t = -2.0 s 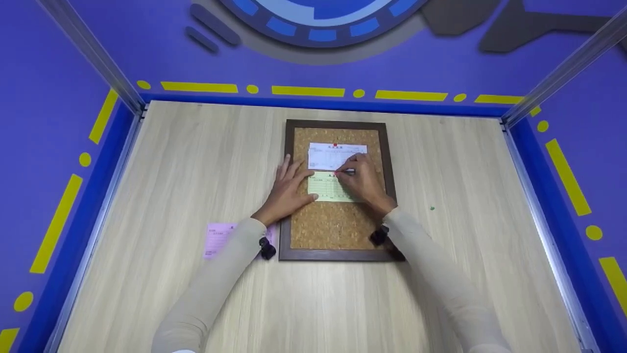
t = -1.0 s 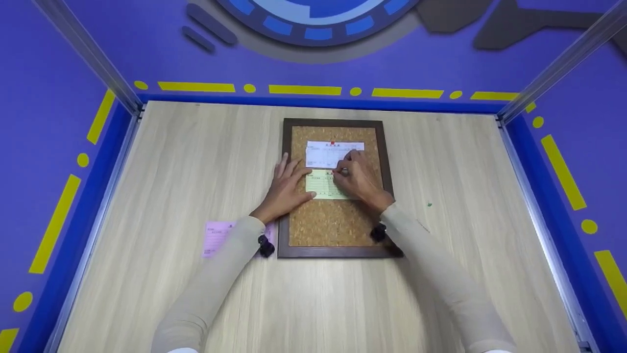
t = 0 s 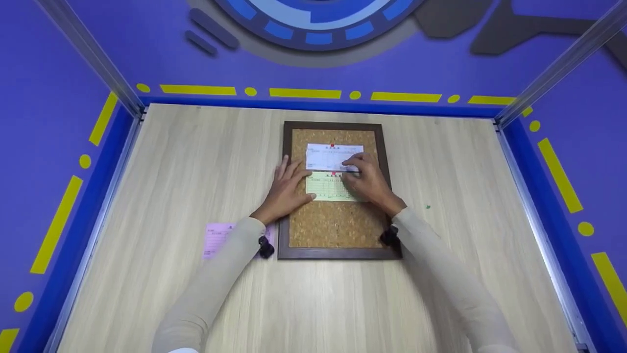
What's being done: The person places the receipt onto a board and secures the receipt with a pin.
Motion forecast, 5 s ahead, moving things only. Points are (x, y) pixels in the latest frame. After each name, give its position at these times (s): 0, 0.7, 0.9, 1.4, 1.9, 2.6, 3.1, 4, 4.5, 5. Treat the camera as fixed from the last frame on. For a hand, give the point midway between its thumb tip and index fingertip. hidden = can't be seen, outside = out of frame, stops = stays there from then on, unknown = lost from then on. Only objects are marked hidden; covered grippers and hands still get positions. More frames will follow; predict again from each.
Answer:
right hand: (347, 174) (358, 173) (360, 173) (366, 174) (374, 174) (380, 178) (384, 182) stops

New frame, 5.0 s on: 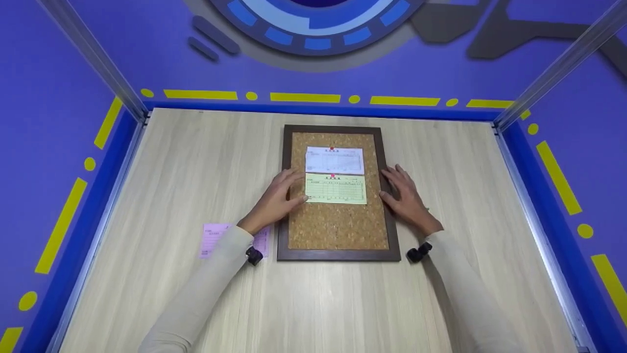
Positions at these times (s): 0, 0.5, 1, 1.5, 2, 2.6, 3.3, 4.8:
left hand: (309, 190) (301, 190) (292, 194) (287, 195) (279, 198) (269, 201) (252, 205) (229, 217)

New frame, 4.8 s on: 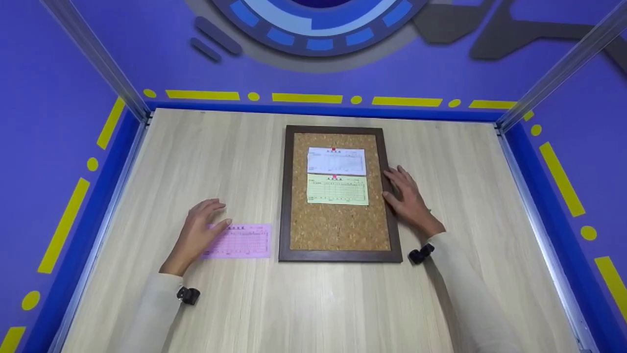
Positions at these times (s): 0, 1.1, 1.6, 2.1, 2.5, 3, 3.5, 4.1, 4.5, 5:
left hand: (231, 217) (224, 227) (226, 227) (226, 228) (226, 228) (225, 230) (224, 228) (216, 231) stops

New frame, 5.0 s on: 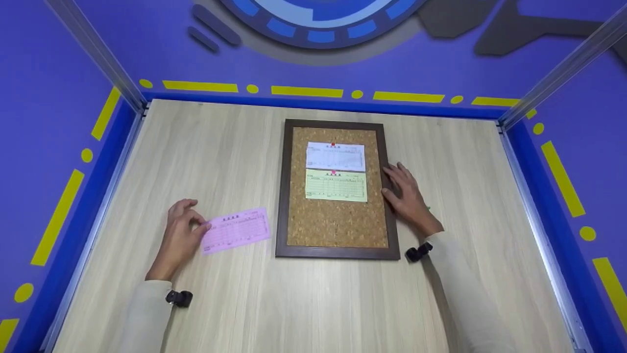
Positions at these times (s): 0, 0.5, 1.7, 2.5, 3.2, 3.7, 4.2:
pink receipt: (235, 230) (232, 229) (241, 214) (242, 202) (240, 196) (238, 192) (247, 189)
left hand: (210, 229) (209, 224) (219, 212) (220, 205) (225, 198) (228, 190) (240, 184)

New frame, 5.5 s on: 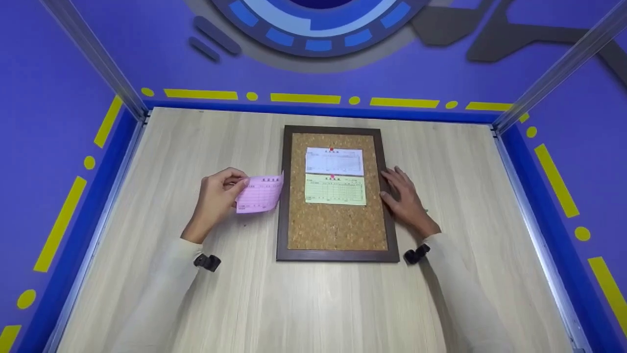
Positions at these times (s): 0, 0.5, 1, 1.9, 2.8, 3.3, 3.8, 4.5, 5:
pink receipt: (262, 194) (269, 193) (289, 190) (284, 195) (293, 195) (300, 194) (313, 194) (321, 194) (327, 198)
left hand: (253, 185) (263, 184) (277, 179) (274, 182) (284, 181) (292, 181) (304, 180) stops
right hand: (384, 186) (384, 185) (384, 185) (384, 186) (383, 189) (372, 192) (354, 199) (353, 208) (362, 209)

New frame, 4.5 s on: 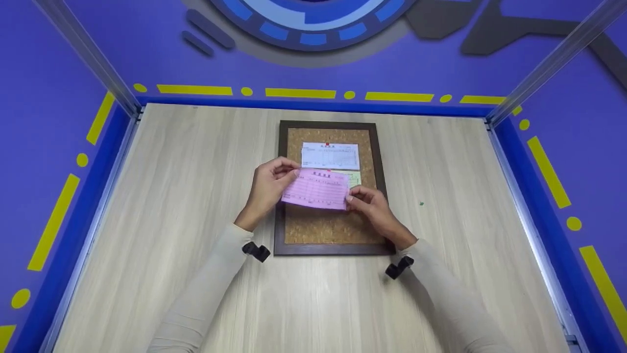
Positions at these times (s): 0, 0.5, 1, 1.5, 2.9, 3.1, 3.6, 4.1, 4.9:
pink receipt: (317, 188) (324, 192) (331, 198) (334, 207) (330, 214) stops
left hand: (303, 174) (303, 178) (309, 185) (312, 195) (308, 203) stops
right hand: (349, 202) (358, 202) (366, 209) (368, 218) (364, 224) (364, 226) stops

